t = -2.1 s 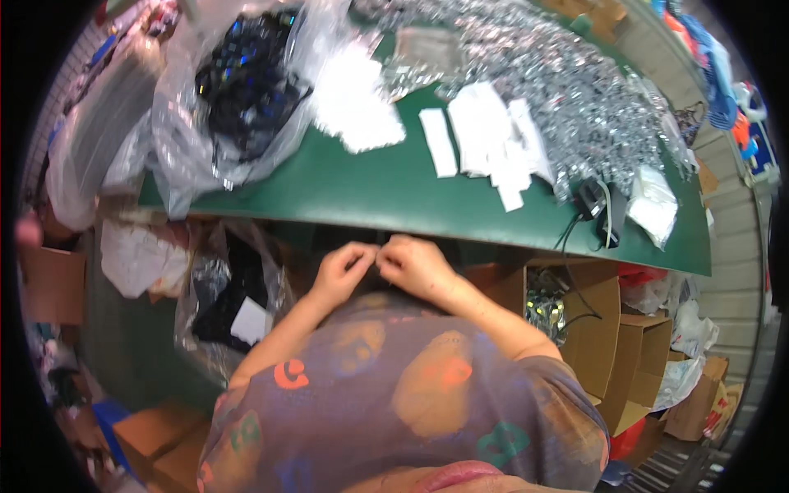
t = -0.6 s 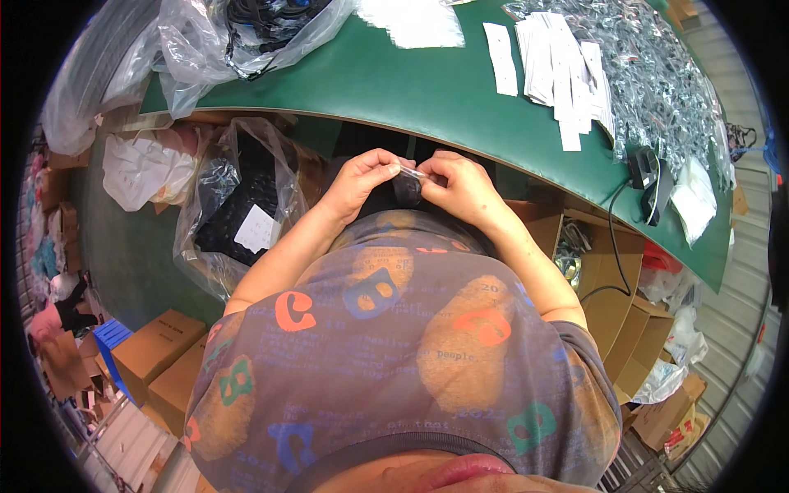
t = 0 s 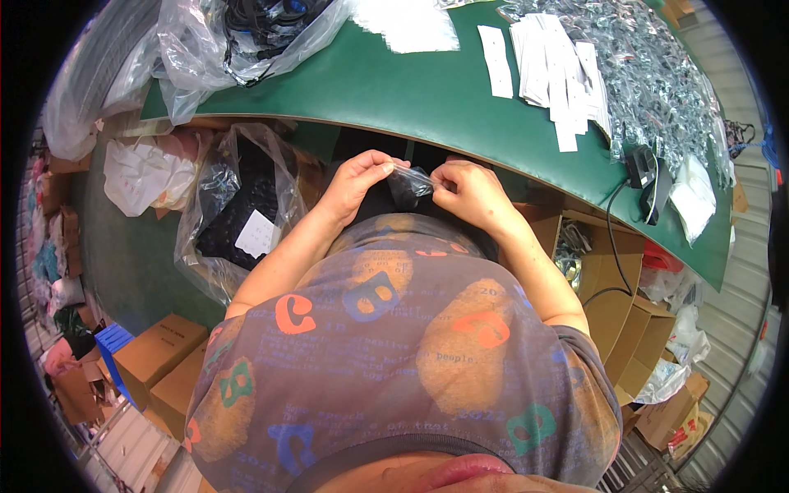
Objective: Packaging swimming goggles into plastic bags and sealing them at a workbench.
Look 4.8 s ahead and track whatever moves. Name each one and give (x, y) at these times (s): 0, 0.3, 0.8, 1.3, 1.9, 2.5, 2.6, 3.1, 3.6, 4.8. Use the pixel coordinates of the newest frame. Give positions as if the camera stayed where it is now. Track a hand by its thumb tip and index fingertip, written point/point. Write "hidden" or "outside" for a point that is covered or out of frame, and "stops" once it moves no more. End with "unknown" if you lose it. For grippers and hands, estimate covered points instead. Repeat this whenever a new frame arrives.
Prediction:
mirrored swimming goggles: (408, 191) (410, 192) (413, 194) (409, 184) (387, 173) (382, 179) (384, 178) (399, 172) (395, 192) (362, 163)
small clear plastic bag: (411, 185) (415, 185) (414, 185) (405, 180) (375, 164) (371, 175) (376, 176) (392, 175) (394, 194) (363, 167)
left hand: (390, 166)/(396, 167) (391, 166)/(398, 170) (385, 162)/(394, 161) (382, 156)/(392, 157) (327, 153)/(326, 134) (358, 197)/(353, 194) (356, 198)/(351, 198) (375, 189)/(362, 172) (382, 185)/(380, 173) (314, 162)/(354, 158)
right hand: (442, 191)/(442, 184) (449, 194)/(449, 189) (456, 175)/(444, 173) (412, 213)/(410, 164) (393, 196)/(391, 173) (393, 201)/(392, 186) (396, 200)/(397, 185) (407, 196)/(412, 169) (412, 210)/(411, 185) (412, 177)/(409, 142)

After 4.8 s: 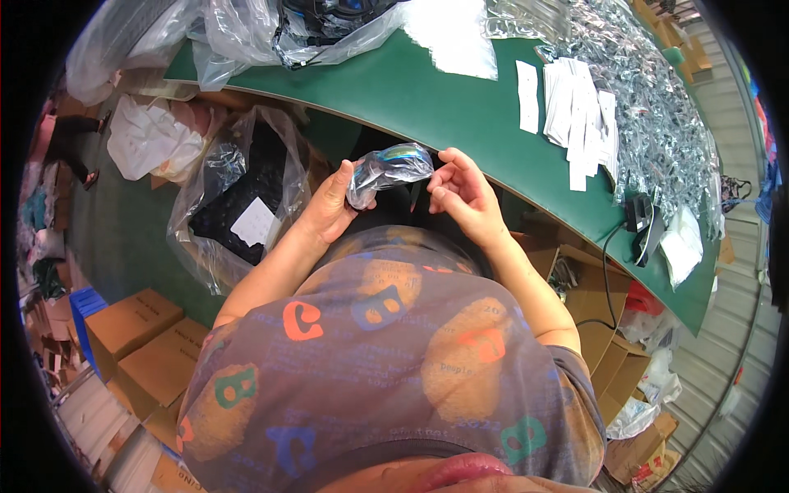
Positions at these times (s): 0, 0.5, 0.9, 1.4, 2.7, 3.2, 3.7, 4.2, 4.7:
mirrored swimming goggles: (388, 169) (392, 172) (396, 143) (405, 156) (464, 135) (497, 118) (476, 68) (508, 179) (589, 125)
small clear plastic bag: (388, 173) (395, 174) (407, 149) (423, 155) (710, 186) (714, 286) (630, 227) (445, 226) (445, 226)
left hand: (341, 159)/(377, 163) (345, 167)/(388, 167) (352, 158)/(379, 128) (366, 182)/(384, 129) (438, 132)/(443, 121) (472, 102)/(473, 98) (448, 48)/(454, 58) (480, 193)/(488, 158) (500, 88)/(493, 53)
right hand: (435, 191)/(437, 157) (435, 174)/(436, 164) (471, 144)/(475, 139) (480, 118)/(461, 119) (745, 193)/(742, 188) (721, 312)/(724, 311) (645, 245)/(636, 228) (517, 233)/(519, 116) (585, 154)/(581, 134)

